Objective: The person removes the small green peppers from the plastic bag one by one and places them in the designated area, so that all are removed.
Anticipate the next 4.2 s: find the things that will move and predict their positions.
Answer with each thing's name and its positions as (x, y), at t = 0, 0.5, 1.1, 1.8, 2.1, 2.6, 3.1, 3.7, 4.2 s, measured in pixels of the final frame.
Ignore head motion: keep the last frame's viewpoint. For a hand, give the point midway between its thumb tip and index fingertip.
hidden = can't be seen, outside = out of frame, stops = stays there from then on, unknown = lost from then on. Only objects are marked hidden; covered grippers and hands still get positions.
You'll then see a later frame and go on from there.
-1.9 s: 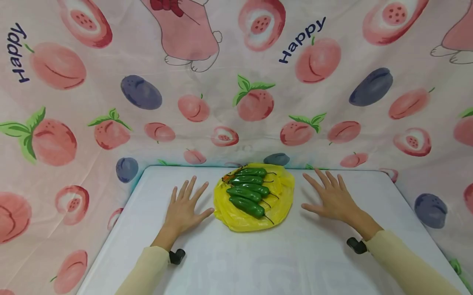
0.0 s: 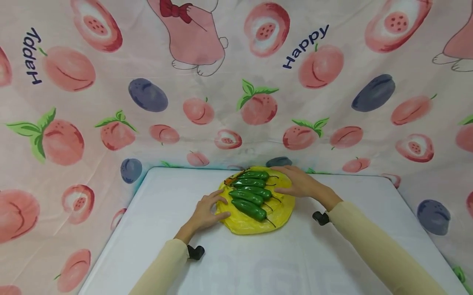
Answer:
right hand: (274, 180) (269, 178) (260, 175) (256, 174) (256, 175) (257, 177) (260, 178) (267, 177) (270, 178)

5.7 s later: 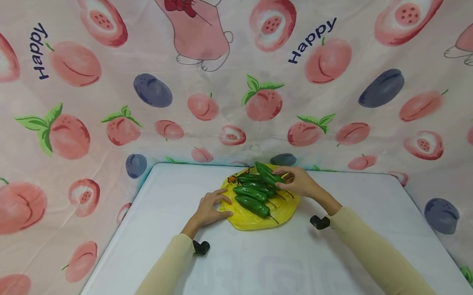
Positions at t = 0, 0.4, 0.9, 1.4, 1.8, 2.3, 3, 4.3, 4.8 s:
small green pepper: (269, 175) (280, 175) (298, 178) (319, 181) (324, 181) (321, 185) (319, 189) stops
right hand: (275, 180) (285, 181) (303, 182) (324, 186) (328, 186) (325, 188) (322, 190) stops

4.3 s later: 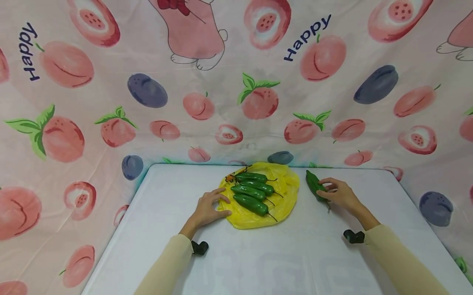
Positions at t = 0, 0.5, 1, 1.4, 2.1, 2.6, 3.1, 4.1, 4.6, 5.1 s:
right hand: (318, 187) (317, 188) (318, 188) (319, 186) (314, 182) (312, 179) (303, 175) (280, 168) (272, 168) (262, 169)

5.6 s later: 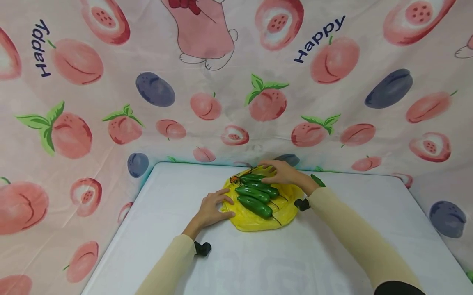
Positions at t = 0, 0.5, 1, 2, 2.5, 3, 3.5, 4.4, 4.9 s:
small green pepper: (256, 179) (255, 178) (254, 179) (255, 178) (257, 176) (260, 175) (262, 174) (268, 171) (272, 173)
right hand: (261, 173) (257, 177) (256, 178) (257, 179) (260, 178) (264, 178) (265, 176) (270, 172) (272, 173)

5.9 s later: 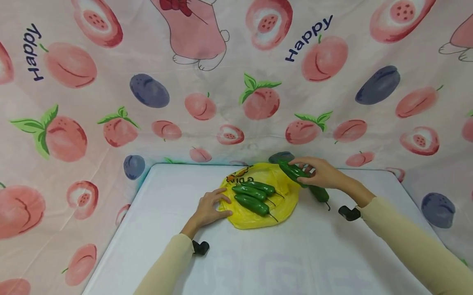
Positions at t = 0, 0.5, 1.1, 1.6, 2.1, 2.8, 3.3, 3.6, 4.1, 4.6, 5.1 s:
small green pepper: (294, 173) (308, 172) (317, 170) (322, 172) (327, 173) (331, 179) (331, 182) (330, 184) stops
right hand: (295, 173) (308, 172) (319, 172) (324, 171) (329, 172) (331, 177) (330, 180) stops

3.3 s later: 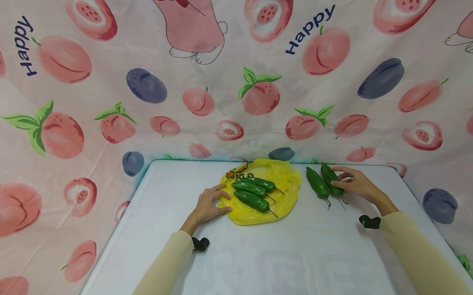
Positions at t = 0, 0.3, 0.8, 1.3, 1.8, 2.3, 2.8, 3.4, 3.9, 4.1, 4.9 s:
right hand: (331, 176) (330, 179) (329, 179) (330, 179) (329, 179) (329, 180) (330, 180) (320, 170) (304, 165) (297, 165) (272, 167)

